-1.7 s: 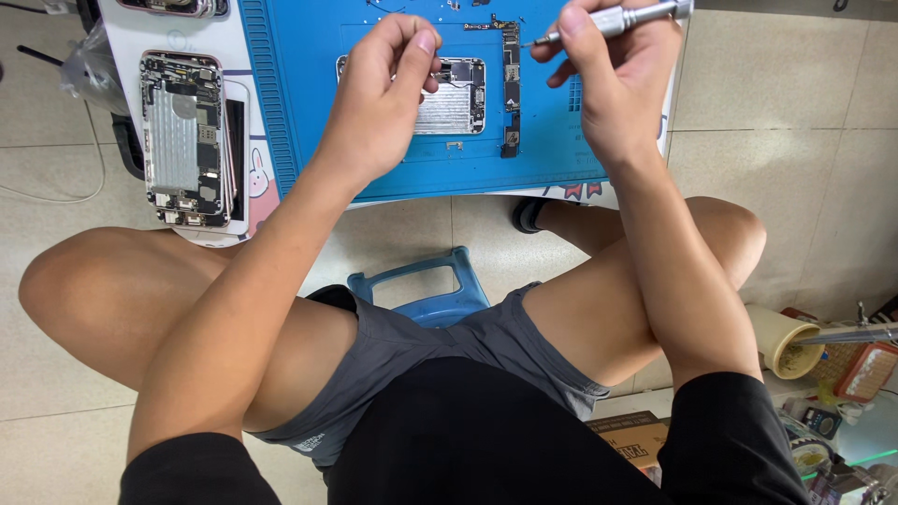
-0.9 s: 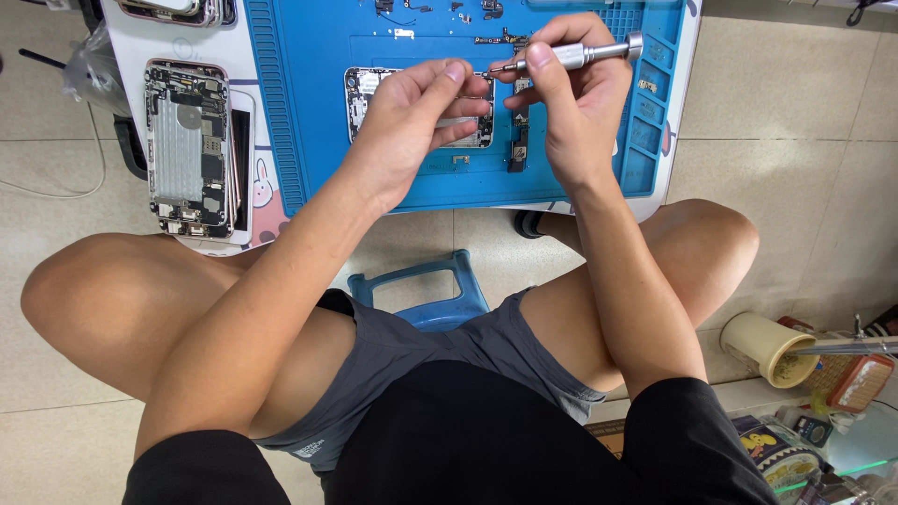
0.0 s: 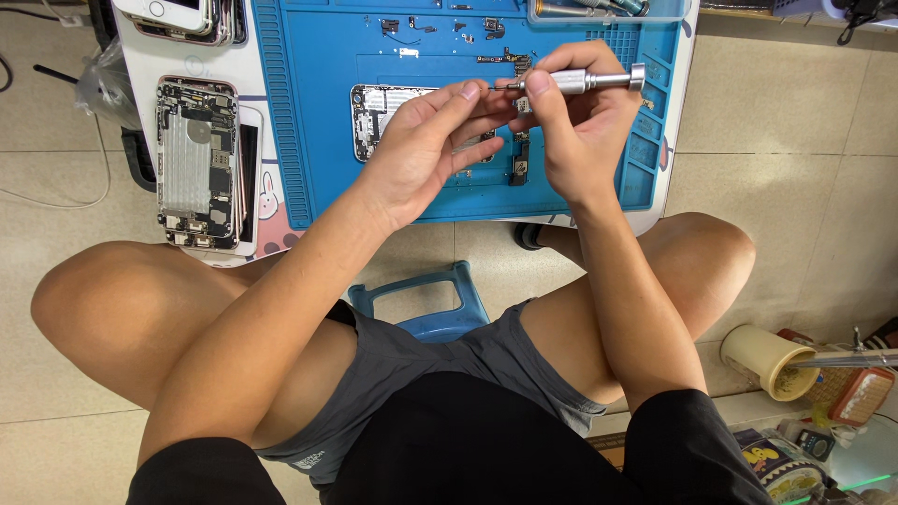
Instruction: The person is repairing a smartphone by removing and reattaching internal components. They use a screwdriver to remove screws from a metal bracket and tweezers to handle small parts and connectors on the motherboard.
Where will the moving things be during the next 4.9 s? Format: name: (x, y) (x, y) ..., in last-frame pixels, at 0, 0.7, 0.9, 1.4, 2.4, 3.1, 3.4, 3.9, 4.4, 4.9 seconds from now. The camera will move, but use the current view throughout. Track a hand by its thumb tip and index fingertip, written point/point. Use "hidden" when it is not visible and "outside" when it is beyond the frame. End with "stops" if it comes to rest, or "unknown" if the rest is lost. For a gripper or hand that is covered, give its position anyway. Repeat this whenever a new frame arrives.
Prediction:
silver precision screwdriver: (578, 81) (561, 95) (560, 92) (564, 85) (538, 72) (524, 77) (523, 77) (518, 78) (510, 72) (518, 67)
left hand: (474, 89)/(500, 88) (470, 92)/(496, 92) (470, 91)/(498, 91) (469, 89)/(494, 86) (466, 149)/(459, 101) stops
right hand: (534, 75)/(540, 71) (516, 86)/(523, 84) (515, 85)/(524, 84) (519, 78)/(527, 78) (502, 69)/(511, 74) (491, 74)/(500, 82) (490, 76)/(497, 81) (484, 77)/(492, 79) (476, 73)/(512, 47) (501, 53)/(500, 54)

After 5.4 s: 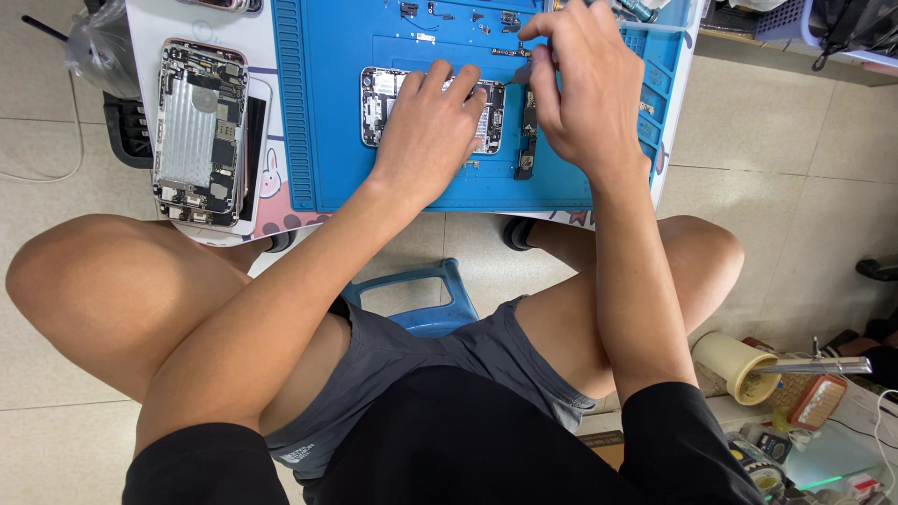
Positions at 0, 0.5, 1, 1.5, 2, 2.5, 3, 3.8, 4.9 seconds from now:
silver precision screwdriver: (525, 73) (524, 76) (524, 74) (611, 48) (700, 22) hidden hidden hidden hidden
left hand: (476, 143)/(475, 89) (477, 143)/(476, 88) (476, 142)/(476, 89) (477, 140)/(478, 87) (462, 118)/(459, 79) (456, 86)/(459, 82) (440, 137)/(440, 80) (426, 133)/(438, 91) (408, 127)/(436, 98)
right hand: (543, 45)/(529, 36) (524, 41)/(530, 40) (540, 38)/(532, 32) (535, 41)/(531, 28) outside/(658, 31) outside unknown

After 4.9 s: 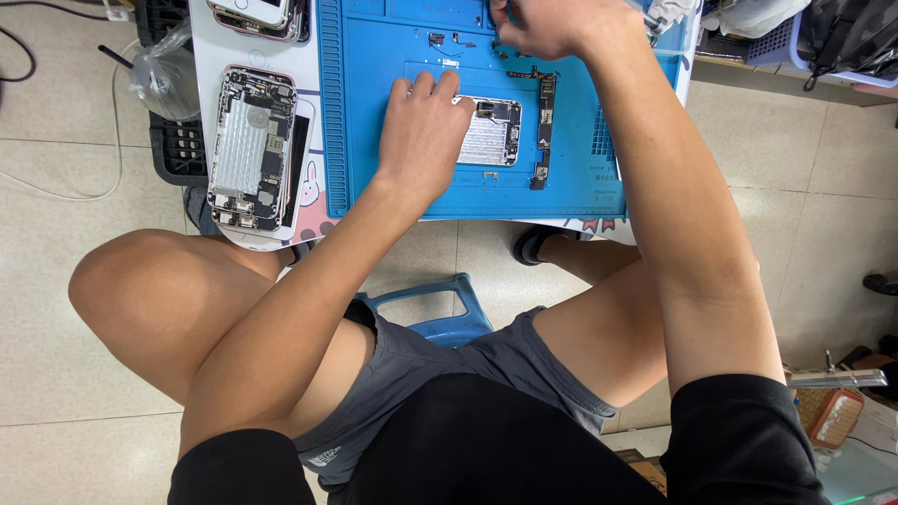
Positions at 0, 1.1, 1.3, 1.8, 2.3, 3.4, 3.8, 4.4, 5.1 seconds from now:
open phone housing without motherboard: (457, 129) (476, 123) (476, 123) (476, 123) (476, 123) (467, 133) stops
left hand: (433, 143)/(460, 117) (542, 131)/(546, 135) (548, 127)/(553, 132) (550, 126)/(557, 128) (539, 129)/(551, 142) (464, 156)/(487, 117) (462, 161)/(476, 137) stops
right hand: (506, 29)/(511, 32) (567, 131)/(563, 138) (565, 133)/(561, 134) (564, 131)/(564, 126) (538, 140)/(545, 135) (530, 146)/(526, 144) (507, 154)/(516, 153) stops

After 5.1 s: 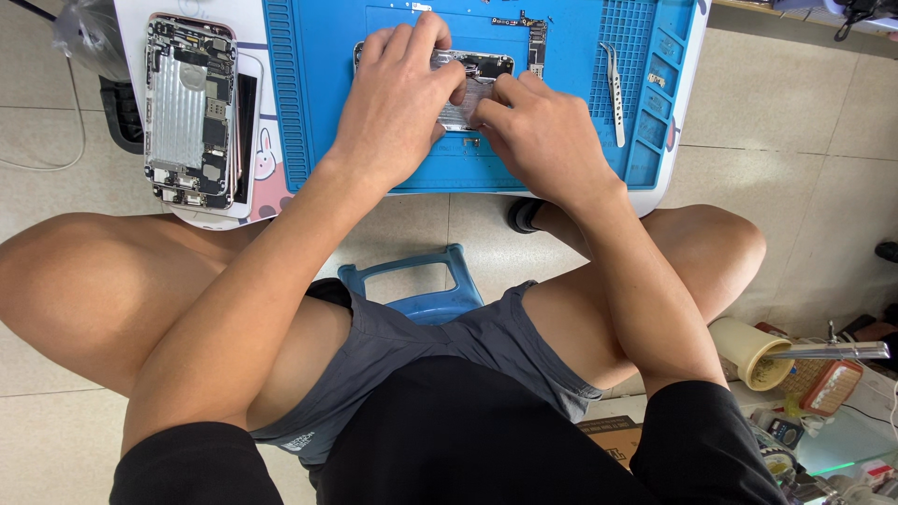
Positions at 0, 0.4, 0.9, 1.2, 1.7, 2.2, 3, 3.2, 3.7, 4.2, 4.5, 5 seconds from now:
curved metal tweezers: (616, 97) (616, 97) (616, 97) (616, 97) (616, 97) (616, 97) (616, 97) (616, 97) (616, 97) (616, 97) (616, 97) (620, 79)
left hand: (438, 119)/(448, 92) (432, 97)/(458, 70) (446, 55)/(460, 59) (443, 52)/(457, 63) (447, 56)/(461, 62) (459, 69)/(445, 102) (454, 99)/(460, 105) (447, 102)/(455, 109) (447, 95)/(455, 103) (449, 107)/(456, 102) (453, 98)/(459, 105) (450, 87)/(453, 89)
right hand: (485, 114)/(489, 118) (511, 77)/(517, 54) (503, 72)/(502, 57) (503, 76)/(502, 63) (492, 87)/(495, 61) (485, 76)/(498, 69) (483, 79)/(494, 78) (483, 80)/(494, 80) (482, 80)/(493, 78) (490, 86)/(500, 54) (613, 60)/(629, 61) (619, 79)/(626, 79)

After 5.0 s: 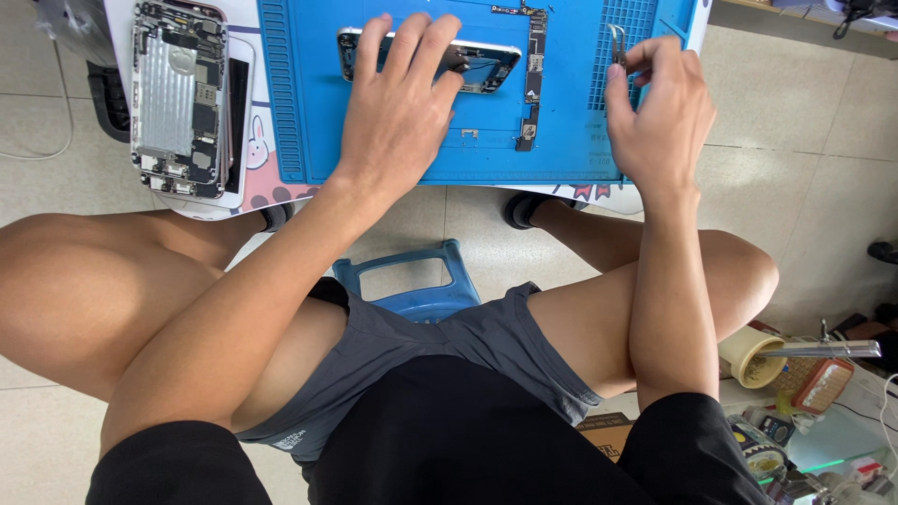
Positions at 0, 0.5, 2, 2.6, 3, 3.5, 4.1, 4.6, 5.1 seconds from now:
curved metal tweezers: (620, 67) (536, 110) (501, 102) (495, 96) (490, 94) (490, 92) (488, 94) (524, 98) (524, 97)
left hand: (447, 75)/(449, 77) (440, 78)/(439, 91) (436, 86)/(438, 98) (442, 82)/(443, 85) (452, 92)/(454, 68) (453, 103)/(456, 66) (457, 96)/(454, 67) (481, 101)/(474, 73) (487, 86)/(477, 79)
right hand: (618, 69)/(626, 69) (529, 104)/(521, 97) (506, 102)/(498, 94) (506, 96)/(496, 89) (504, 92)/(496, 92) (506, 90)/(496, 90) (502, 91)/(493, 87) (516, 95)/(508, 88) (515, 96)/(508, 85)

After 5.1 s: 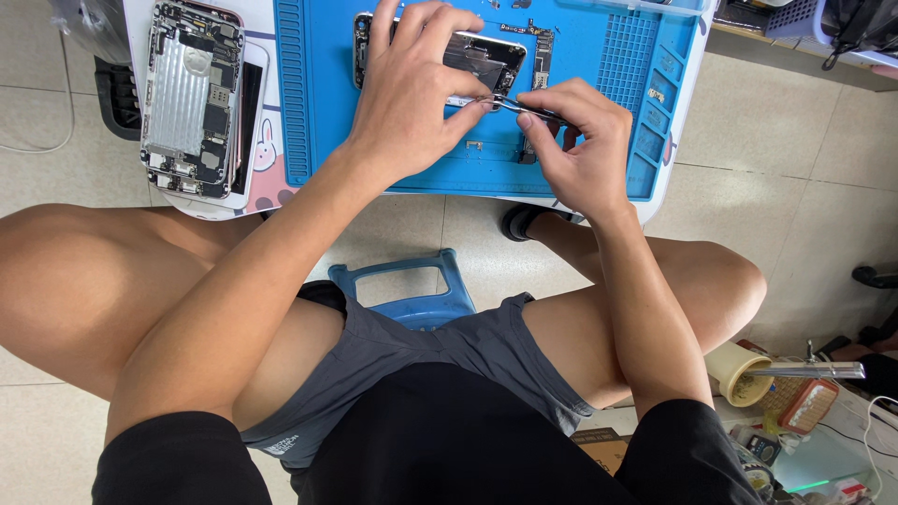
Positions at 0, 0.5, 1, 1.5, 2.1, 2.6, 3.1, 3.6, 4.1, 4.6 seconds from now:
open phone housing without motherboard: (439, 63) (441, 71) (441, 72) (441, 72) (441, 72) (442, 65) (442, 65) (441, 70) (436, 84) (434, 89)
curved metal tweezers: (533, 112) (537, 117) (535, 115) (533, 112) (511, 128) (488, 128) (471, 129) (510, 122) (556, 107) (553, 112)
left hand: (496, 101)/(487, 93) (486, 91)/(474, 91) (489, 99)/(472, 100) (487, 108)/(475, 93) (484, 106)/(474, 95) (445, 81)/(458, 90) (439, 81)/(453, 81) (444, 80)/(451, 88) (460, 105)/(452, 121) (458, 106)/(454, 118)
right hand: (524, 111)/(517, 100) (484, 108)/(496, 117) (493, 109)/(495, 115) (492, 110)/(494, 117) (502, 118)/(492, 111) (499, 126)/(491, 117) (496, 119)/(484, 106) (512, 123)/(496, 112) (515, 89)/(514, 83) (515, 94)/(513, 89)

